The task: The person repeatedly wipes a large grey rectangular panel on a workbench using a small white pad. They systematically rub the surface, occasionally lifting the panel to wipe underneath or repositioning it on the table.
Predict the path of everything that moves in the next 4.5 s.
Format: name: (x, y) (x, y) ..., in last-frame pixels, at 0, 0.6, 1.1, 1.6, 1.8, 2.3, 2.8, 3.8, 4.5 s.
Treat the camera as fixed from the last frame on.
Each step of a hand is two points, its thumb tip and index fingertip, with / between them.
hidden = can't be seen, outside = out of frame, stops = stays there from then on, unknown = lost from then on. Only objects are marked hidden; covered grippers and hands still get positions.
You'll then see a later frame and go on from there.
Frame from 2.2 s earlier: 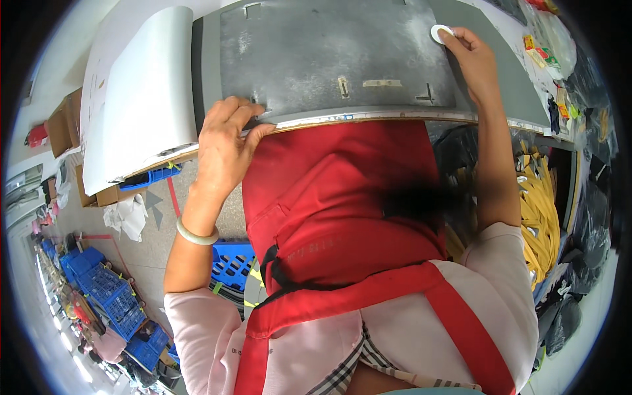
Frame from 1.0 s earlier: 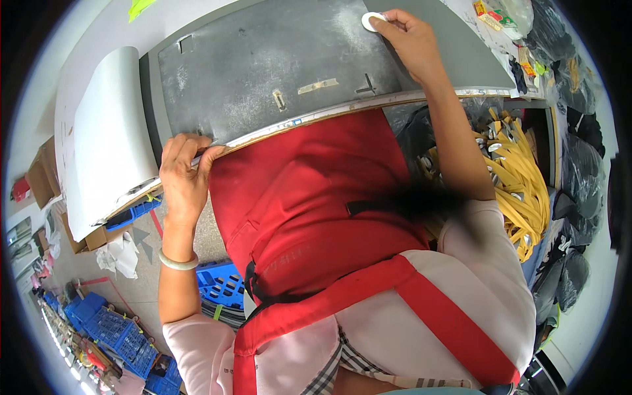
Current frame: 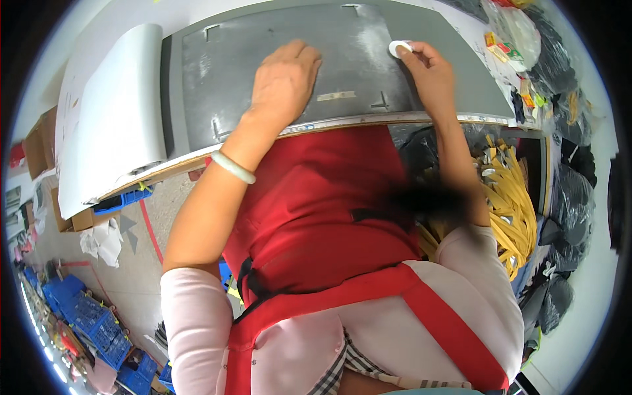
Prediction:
round white chalk: (399, 48) (392, 88) (388, 94) (395, 90) (393, 100) (363, 7) (366, 2) (218, 25) (224, 61)
left hand: (317, 61)/(315, 58) (308, 56)/(309, 52) (311, 61)/(319, 46) (314, 61)/(319, 45) (314, 61)/(319, 45) (318, 67)/(321, 49) (318, 68)/(322, 49) (329, 67)/(323, 45) (335, 71)/(331, 50)
right hand: (399, 49)/(398, 47) (391, 89)/(388, 87) (389, 97)/(391, 93) (394, 90)/(395, 87) (389, 98)/(392, 91) (363, 3)/(367, 4) (364, 2)/(370, 2) (218, 23)/(225, 17) (218, 57)/(228, 55)

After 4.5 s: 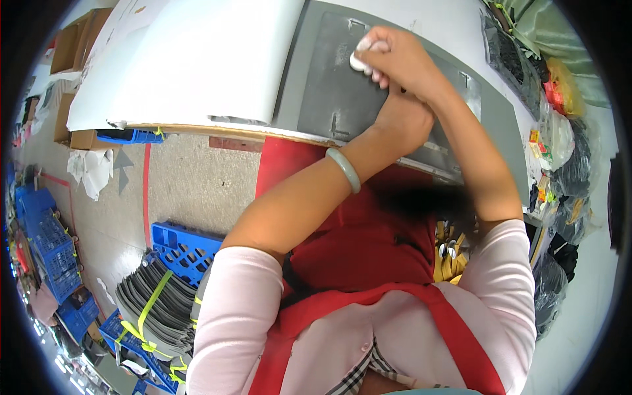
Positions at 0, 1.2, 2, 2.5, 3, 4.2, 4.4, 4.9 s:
round white chalk: (357, 61) (397, 89) (489, 103) (494, 90) (498, 98) (521, 129) (511, 119) (489, 107)
grey slotted template panel: (395, 89) (395, 89) (395, 89) (414, 75) (422, 73) (446, 78) (431, 79) (410, 90)
long grey sheet with white backing: (502, 133) (502, 133) (502, 133) (502, 133) (411, 142) (186, 30) (171, 49) (208, 47)
left hand: (428, 119)/(430, 99) (431, 116)/(438, 94) (423, 107)/(428, 94) (415, 176)/(425, 166) (393, 150)/(409, 142) (75, 40)/(72, 40) (80, 85)/(77, 87) (65, 114)/(51, 120)
right hand: (356, 54)/(362, 58) (401, 95)/(398, 86) (489, 102)/(485, 101) (496, 93)/(489, 86) (505, 101)/(496, 89) (518, 128)/(503, 112) (513, 121)/(496, 105) (480, 97)/(470, 93)

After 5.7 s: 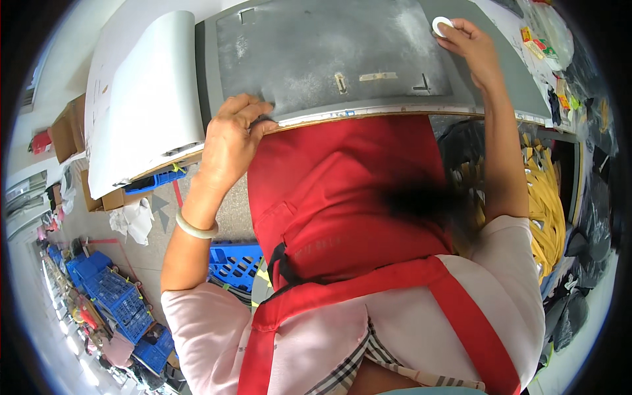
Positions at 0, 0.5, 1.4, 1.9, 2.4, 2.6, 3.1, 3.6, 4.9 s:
round white chalk: (442, 27) (447, 37) (443, 37) (439, 49) (423, 91) (435, 83) (428, 29) outside (251, 9)
left hand: (271, 123)/(267, 105) (269, 124)/(266, 113) (298, 113)/(290, 96) (372, 52)/(369, 45) (369, 48)/(370, 31) unknown
right hand: (445, 26)/(440, 27) (451, 36)/(444, 37) (445, 36)/(441, 36) (440, 54)/(438, 52) (425, 92)/(428, 88) (434, 86)/(438, 83) (428, 31)/(427, 29) outside (251, 7)/(259, 2)

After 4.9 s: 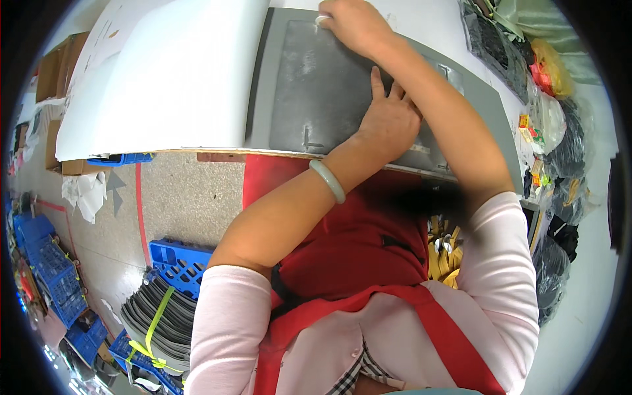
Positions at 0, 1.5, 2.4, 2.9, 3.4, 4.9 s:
round white chalk: (322, 20) (311, 132) (477, 96) (468, 84) (467, 84) (490, 124)
grey slotted template panel: (373, 91) (373, 91) (373, 91) (390, 71) (388, 71) (408, 91)
long grey sheet with white backing: (489, 118) (489, 118) (489, 118) (415, 152) (414, 152) (178, 68)
left hand: (417, 117)/(420, 94) (420, 115)/(421, 98) (413, 109)/(418, 94) (385, 163)/(395, 152) (383, 155)/(394, 146) (83, 126)/(85, 133)
right hand: (324, 18)/(332, 17) (316, 131)/(321, 120) (475, 93)/(469, 92) (470, 86)/(462, 85) (468, 88)/(460, 84) (486, 121)/(472, 110)

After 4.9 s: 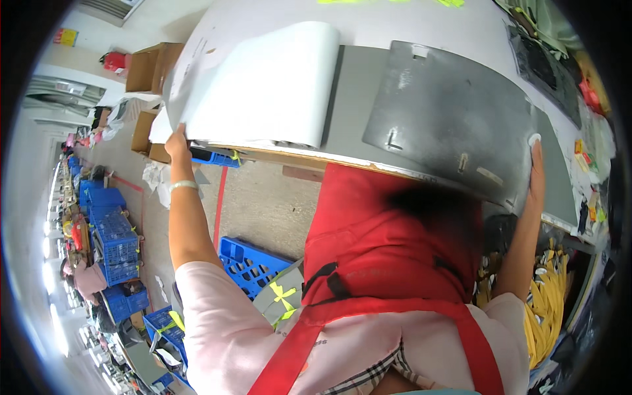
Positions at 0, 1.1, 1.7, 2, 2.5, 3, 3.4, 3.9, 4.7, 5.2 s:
round white chalk: (534, 140) (530, 154) (513, 146) (518, 149) (517, 140) (515, 137) (515, 140) (510, 138) (486, 178) (494, 174)
grey slotted template panel: (456, 114) (441, 112) (437, 117) (434, 120) (430, 119) (426, 121) stops
long grey sheet with white backing: (259, 91) (270, 82) stops
left hand: (170, 126)/(171, 133) (441, 150)/(448, 147) (396, 140)/(397, 131) (375, 159)/(375, 141) (373, 164)/(371, 149) (371, 162)/(367, 153) (369, 162)/(365, 153) (368, 162)/(362, 151) (451, 117)/(450, 113) (451, 116)/(447, 113)
right hand: (529, 137)/(517, 128) (530, 154)/(528, 153) (512, 146)/(509, 145) (518, 148)/(514, 145) (519, 140)/(514, 138) (516, 137)/(511, 135) (517, 140)/(512, 138) (513, 139)/(508, 137) (488, 178)/(489, 174) (492, 173)/(496, 167)

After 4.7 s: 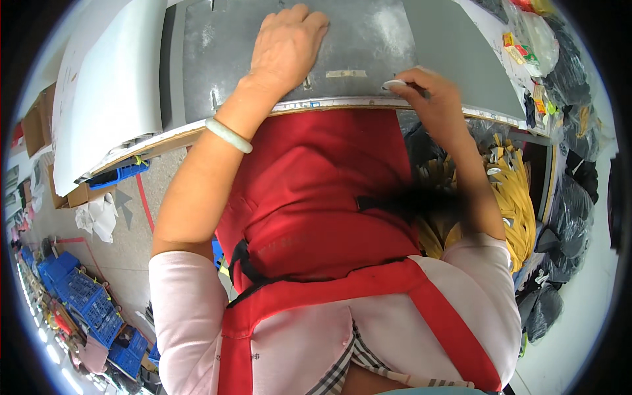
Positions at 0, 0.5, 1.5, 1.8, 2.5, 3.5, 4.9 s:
round white chalk: (393, 85) (405, 79) outside outside outside (232, 86) (402, 2)
right hand: (395, 85)/(396, 80) (401, 78)/(406, 71) outside outside outside (228, 75)/(234, 70) (400, 4)/(401, 7)

